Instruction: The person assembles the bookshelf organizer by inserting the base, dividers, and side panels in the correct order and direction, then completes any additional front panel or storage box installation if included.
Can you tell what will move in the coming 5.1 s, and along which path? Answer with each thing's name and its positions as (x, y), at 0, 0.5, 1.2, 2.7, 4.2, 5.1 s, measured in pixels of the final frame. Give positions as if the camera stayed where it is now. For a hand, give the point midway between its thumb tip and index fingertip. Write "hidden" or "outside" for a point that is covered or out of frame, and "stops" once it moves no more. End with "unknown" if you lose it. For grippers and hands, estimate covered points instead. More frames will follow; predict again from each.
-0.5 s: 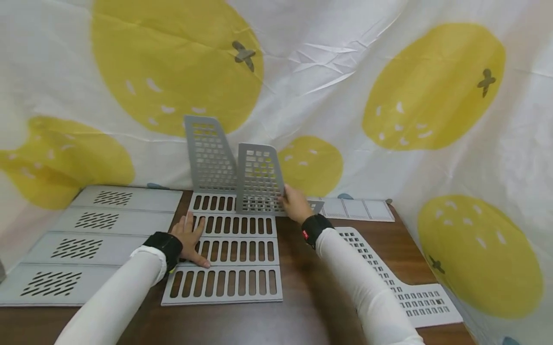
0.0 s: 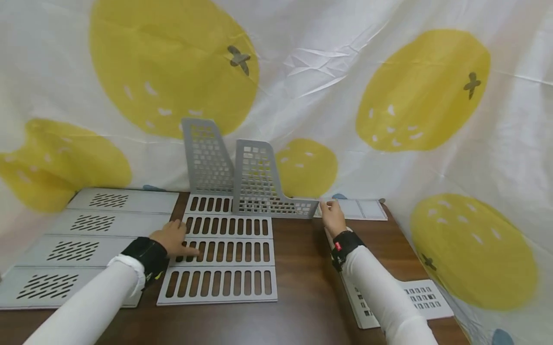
gray L-shaped perforated divider: (257, 187) (256, 188) (227, 184) (206, 179) stops
gray L-shaped perforated divider: (360, 302) (360, 302) (360, 302) (358, 276) (265, 220) (268, 222)
right hand: (316, 198) (306, 200) (280, 201) (360, 264) (311, 207) (306, 221)

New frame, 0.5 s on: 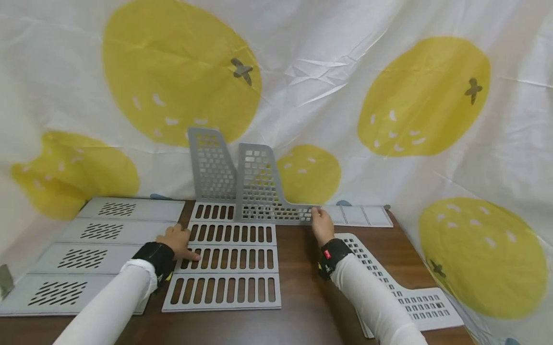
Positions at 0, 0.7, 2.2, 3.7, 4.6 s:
gray L-shaped perforated divider: (259, 194) (231, 191) (211, 186) stops
gray L-shaped perforated divider: (381, 279) (381, 279) (359, 278) (267, 216) (269, 220)
right hand: (309, 206) (284, 207) (365, 270) (314, 213) (310, 227)

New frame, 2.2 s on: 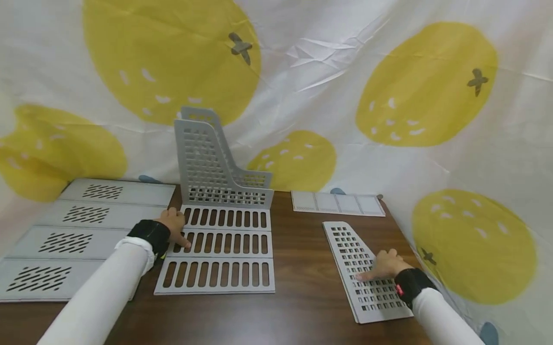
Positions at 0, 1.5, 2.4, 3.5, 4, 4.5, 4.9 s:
gray L-shaped perforated divider: (363, 268) (288, 206) (284, 210) (288, 209) (280, 205) (279, 199) (251, 198)
left hand: (188, 227) (190, 230) (187, 227) (180, 225) (183, 240) (195, 245) (198, 246)
right hand: (357, 258) (310, 202) (304, 216) (303, 216) (302, 216) (302, 214) (279, 214)

